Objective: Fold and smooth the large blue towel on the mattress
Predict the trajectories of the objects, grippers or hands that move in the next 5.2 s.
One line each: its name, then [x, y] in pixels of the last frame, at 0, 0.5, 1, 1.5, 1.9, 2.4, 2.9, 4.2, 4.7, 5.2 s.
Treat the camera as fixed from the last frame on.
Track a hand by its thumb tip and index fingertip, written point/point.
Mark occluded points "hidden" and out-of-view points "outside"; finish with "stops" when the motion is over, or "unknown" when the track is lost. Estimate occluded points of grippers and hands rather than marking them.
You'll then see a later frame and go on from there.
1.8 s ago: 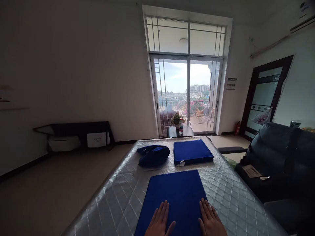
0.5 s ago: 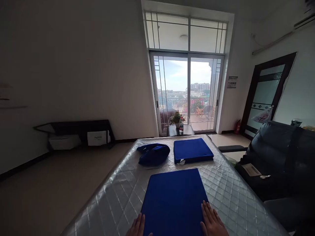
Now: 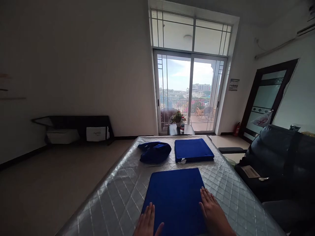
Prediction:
folded blue towel: [175, 201] [175, 201] [175, 201] [175, 201] [175, 201] [175, 201] [175, 201] hidden hidden [199, 180]
right hand: [199, 203]/[199, 191] [199, 197]/[199, 186] [197, 196]/[198, 186] [192, 177]/[194, 169] [194, 179]/[194, 170] [193, 177]/[194, 170] [200, 207]/[194, 198] unknown

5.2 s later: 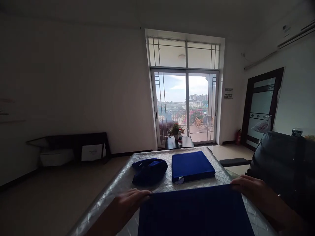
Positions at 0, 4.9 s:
folded blue towel: [192, 211] [191, 163]
crumpled blue towel: [147, 165] [116, 205]
left hand: [144, 203]/[150, 197] [120, 175]/[124, 167]

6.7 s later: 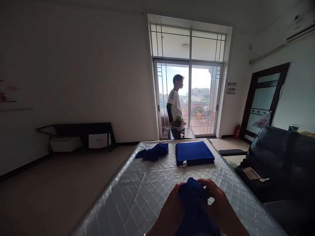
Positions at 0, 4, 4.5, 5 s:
large blue towel: [194, 206] [173, 188] [178, 207] [179, 209]
right hand: [200, 201]/[193, 185] [235, 190]/[232, 188] [245, 216]/[240, 214] unknown

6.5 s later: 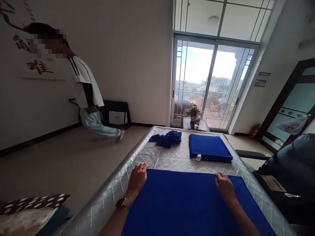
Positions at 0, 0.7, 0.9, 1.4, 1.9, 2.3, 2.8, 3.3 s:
large blue towel: [186, 205] [191, 199] [191, 199] [192, 199] [193, 199] [192, 202] stops
left hand: [146, 170]/[149, 167] [154, 176]/[153, 167] [152, 177]/[153, 167] [149, 168]/[149, 169] [149, 166]/[151, 167] [189, 183]/[190, 174] [151, 179]/[155, 173] [191, 188]/[191, 177]
right hand: [218, 179]/[214, 175] [223, 184]/[223, 176] [239, 186]/[239, 178] [241, 179]/[239, 179] [240, 175]/[236, 175] [186, 184]/[185, 175] [234, 185]/[232, 180] [199, 189]/[198, 178]

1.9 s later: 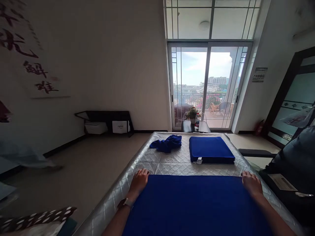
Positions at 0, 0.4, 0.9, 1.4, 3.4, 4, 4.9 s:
left hand: [148, 173]/[151, 174] [190, 188]/[191, 178] [152, 187]/[155, 180] [192, 194]/[192, 182] [154, 209]/[156, 194] [156, 187]/[162, 180] [151, 185]/[150, 176]
right hand: [243, 176]/[240, 176] [186, 190]/[186, 180] [238, 187]/[236, 182] [200, 194]/[199, 183] [234, 213]/[231, 199] [212, 188]/[212, 178] [196, 189]/[195, 178]

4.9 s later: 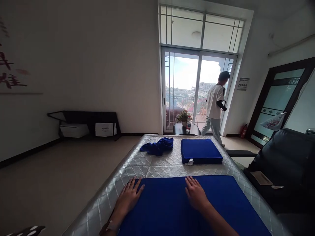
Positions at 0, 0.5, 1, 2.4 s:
left hand: [141, 189]/[141, 179] [138, 191]/[141, 182] [135, 193]/[142, 185] [236, 230]/[237, 216]
right hand: [187, 188]/[186, 178] [209, 184]/[208, 176] [228, 183]/[228, 176] [232, 177]/[228, 177]

